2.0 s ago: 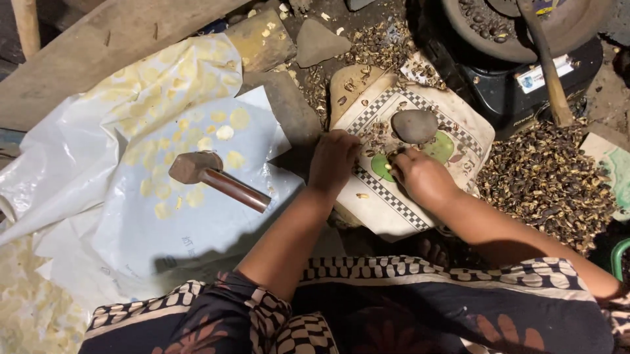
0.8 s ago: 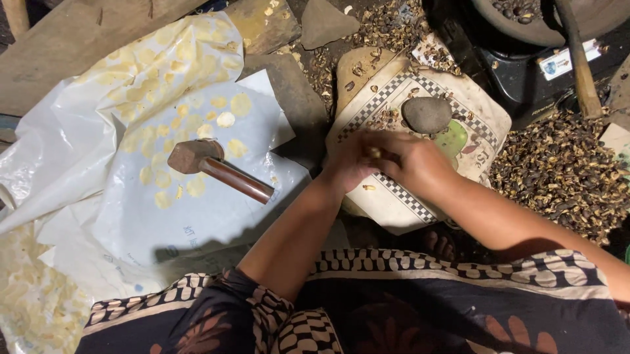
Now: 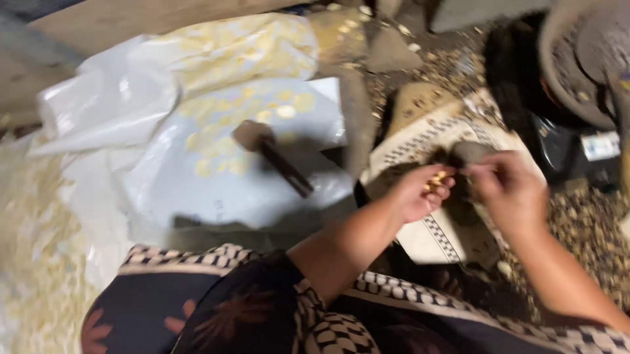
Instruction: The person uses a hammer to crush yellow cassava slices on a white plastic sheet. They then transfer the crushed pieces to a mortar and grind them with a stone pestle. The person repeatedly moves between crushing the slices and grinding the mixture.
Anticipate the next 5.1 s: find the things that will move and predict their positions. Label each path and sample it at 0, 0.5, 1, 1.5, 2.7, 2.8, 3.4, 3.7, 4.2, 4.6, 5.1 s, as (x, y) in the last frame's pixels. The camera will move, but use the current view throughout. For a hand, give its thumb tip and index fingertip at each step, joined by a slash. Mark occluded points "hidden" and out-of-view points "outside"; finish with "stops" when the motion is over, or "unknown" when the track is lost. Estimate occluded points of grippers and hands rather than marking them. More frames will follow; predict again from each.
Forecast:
metal hammer: (270, 153) (270, 153) (309, 141) (383, 59) (339, 95) (346, 85) (316, 99) (316, 119) (324, 157) (319, 141) (328, 151)
handful of yellow kernels: (436, 180) (214, 93) (261, 128) (240, 131) stops
left hand: (441, 163)/(449, 168) (199, 78)/(217, 82) (256, 131)/(254, 121) (320, 118)/(321, 120) (306, 128)/(304, 111) (304, 130)/(305, 108) (241, 126)/(237, 120) (286, 145)/(287, 139) (250, 141)/(243, 133) (242, 145)/(243, 138) (280, 160)/(276, 139)
right hand: (471, 171)/(478, 165) (356, 167)/(360, 163) (300, 160)/(319, 155) (360, 94)/(372, 96) (329, 114)/(347, 113) (334, 110)/(352, 115) (300, 128)/(323, 117) (309, 141)/(325, 136) (313, 169)/(335, 164) (302, 160)/(323, 159) (310, 164)/(314, 176)

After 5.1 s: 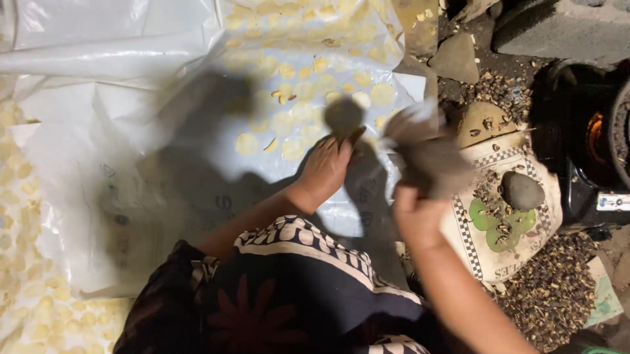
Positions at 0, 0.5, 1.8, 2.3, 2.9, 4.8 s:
metal hammer: (429, 159) (404, 129) (357, 138) (362, 144) (334, 138) (350, 177)
white plastic sheet: (276, 152) (276, 152) (276, 152) (276, 152) (259, 159) (313, 115)
left hand: (351, 149)/(356, 126) (287, 94)/(284, 90) (275, 99)/(272, 92) (304, 147)/(306, 133) (243, 123)/(227, 99) (127, 148)/(112, 98)
right hand: (405, 168)/(403, 182) (375, 159)/(400, 161) (348, 164)/(371, 153) (351, 169)/(371, 164) (330, 162)/(354, 157) (628, 209)/outside

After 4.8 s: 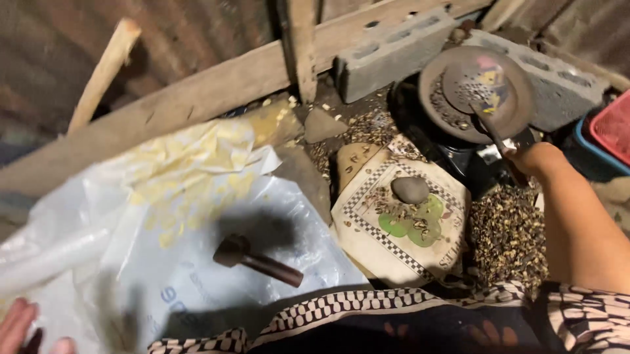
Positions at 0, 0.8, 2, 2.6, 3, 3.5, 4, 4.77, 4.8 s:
round grey stone: (409, 189) (409, 189) (409, 189) (409, 189) (409, 189) (409, 189) (398, 188) (527, 169) (531, 170)
apple-print cloth bag: (402, 218) (402, 218) (402, 218) (402, 218) (402, 218) (402, 218) (404, 227) (471, 223) (474, 222)
slotted ladle with wooden handle: (479, 113) (499, 125) (498, 112) (513, 99) (496, 115) (493, 117) (503, 120) stops
left hand: (64, 336)/(43, 309) (283, 310)/(281, 262) (271, 291)/(259, 250) (264, 299)/(249, 254) (269, 305)/(257, 259) (290, 303)/(281, 258) (345, 205)/(338, 185) (468, 201)/(455, 166) (471, 202)/(457, 164)
right hand: (498, 154)/(527, 157) (502, 161)/(495, 152) (500, 159)/(499, 144) (514, 168)/(521, 154) (500, 176)/(508, 165) (492, 171)/(501, 163) (405, 197)/(404, 177) (531, 199)/(550, 138) (535, 198)/(554, 139)

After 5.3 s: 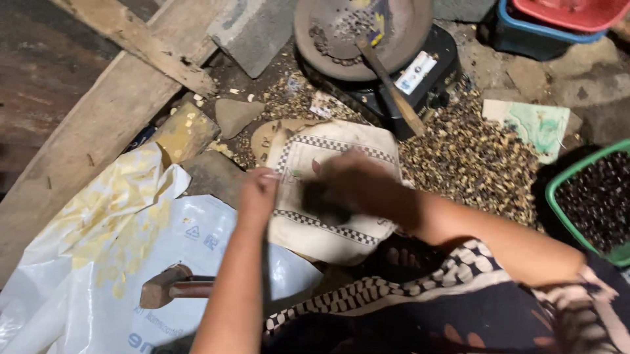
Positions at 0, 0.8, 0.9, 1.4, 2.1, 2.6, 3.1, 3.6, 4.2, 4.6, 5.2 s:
round grey stone: (330, 192) (334, 209) (334, 209) (334, 209) (334, 209) (334, 209) (334, 209) (334, 209) (334, 209) (366, 182) (354, 168)
slotted ladle with wooden handle: (369, 54) (373, 46) (370, 51) (371, 59) (368, 57) (367, 58) (364, 70) (341, 149) (342, 76) stops
scoop of dark roasted seeds: (320, 39) (320, 39) (320, 39) (335, 42) (357, 32) (355, 40) (348, 50) (323, 145) (326, 183) hidden hidden
left hand: (279, 179)/(275, 177) (303, 196)/(299, 190) (312, 215)/(299, 200) (318, 254)/(318, 255) (314, 177)/(300, 165) (323, 186)/(303, 165) (324, 184)/(302, 165) (328, 187)/(291, 159) (331, 190)/(329, 179) (341, 186)/(336, 181) (323, 179)/(320, 174)
right hand: (333, 192)/(329, 168) (427, 106)/(422, 83) (424, 106)/(420, 88) (432, 101)/(424, 89) (436, 100)/(435, 92) (438, 103)/(435, 93) (443, 109)/(442, 95) (451, 184)/(441, 164) (375, 148)/(373, 125) (356, 199)/(359, 173) (345, 180)/(350, 159)

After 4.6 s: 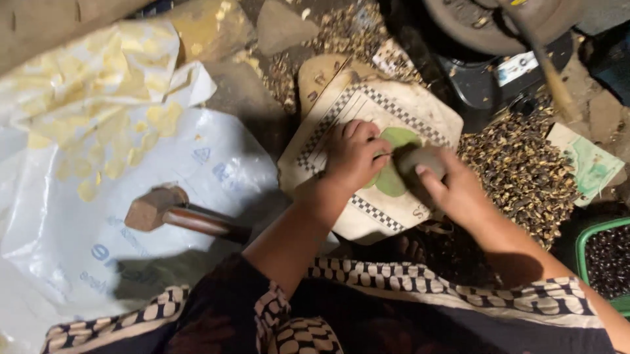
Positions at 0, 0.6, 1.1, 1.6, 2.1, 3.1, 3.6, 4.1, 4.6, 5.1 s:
round grey stone: (421, 164) (412, 144) (401, 140) (397, 137) (383, 123) (370, 121) (361, 133) (369, 136) (364, 118) (366, 127)
left hand: (386, 158)/(386, 150) (372, 143)/(373, 136) (359, 146)/(364, 134) (369, 143)/(368, 135) (352, 147)/(352, 132) (345, 140)/(346, 132) (341, 139)/(345, 124) (353, 141)/(349, 131) (332, 136)/(336, 124) (351, 143)/(348, 134)
right hand: (408, 179)/(419, 152) (402, 155)/(414, 132) (392, 156)/(402, 128) (393, 152)/(402, 128) (379, 134)/(387, 108) (367, 144)/(373, 120) (362, 150)/(361, 121) (371, 152)/(374, 126) (363, 134)/(368, 110) (368, 148)/(371, 121)

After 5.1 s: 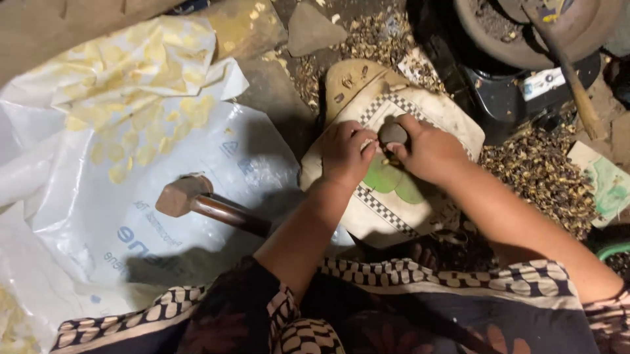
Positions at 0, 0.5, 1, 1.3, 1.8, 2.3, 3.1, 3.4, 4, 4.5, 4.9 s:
round grey stone: (393, 135) (391, 130) (437, 143) (409, 145) (420, 141) (470, 168) (497, 190) stops
left hand: (375, 149)/(372, 140) (361, 147)/(360, 138) (405, 150)/(403, 142) (366, 146)/(363, 141) (375, 156)/(370, 148) (429, 175)/(443, 152) (395, 188)/(396, 175) (391, 190)/(396, 175) (382, 179)/(385, 168) (379, 158)/(380, 150) (370, 153)/(377, 157)
right hand: (393, 154)/(397, 129) (386, 149)/(396, 128) (433, 155)/(447, 132) (409, 160)/(413, 134) (416, 153)/(425, 132) (458, 179)/(474, 157) (441, 175)/(441, 164) (490, 106)/(497, 103) (397, 148)/(400, 145) (426, 169)/(423, 162) (422, 166)/(419, 161)

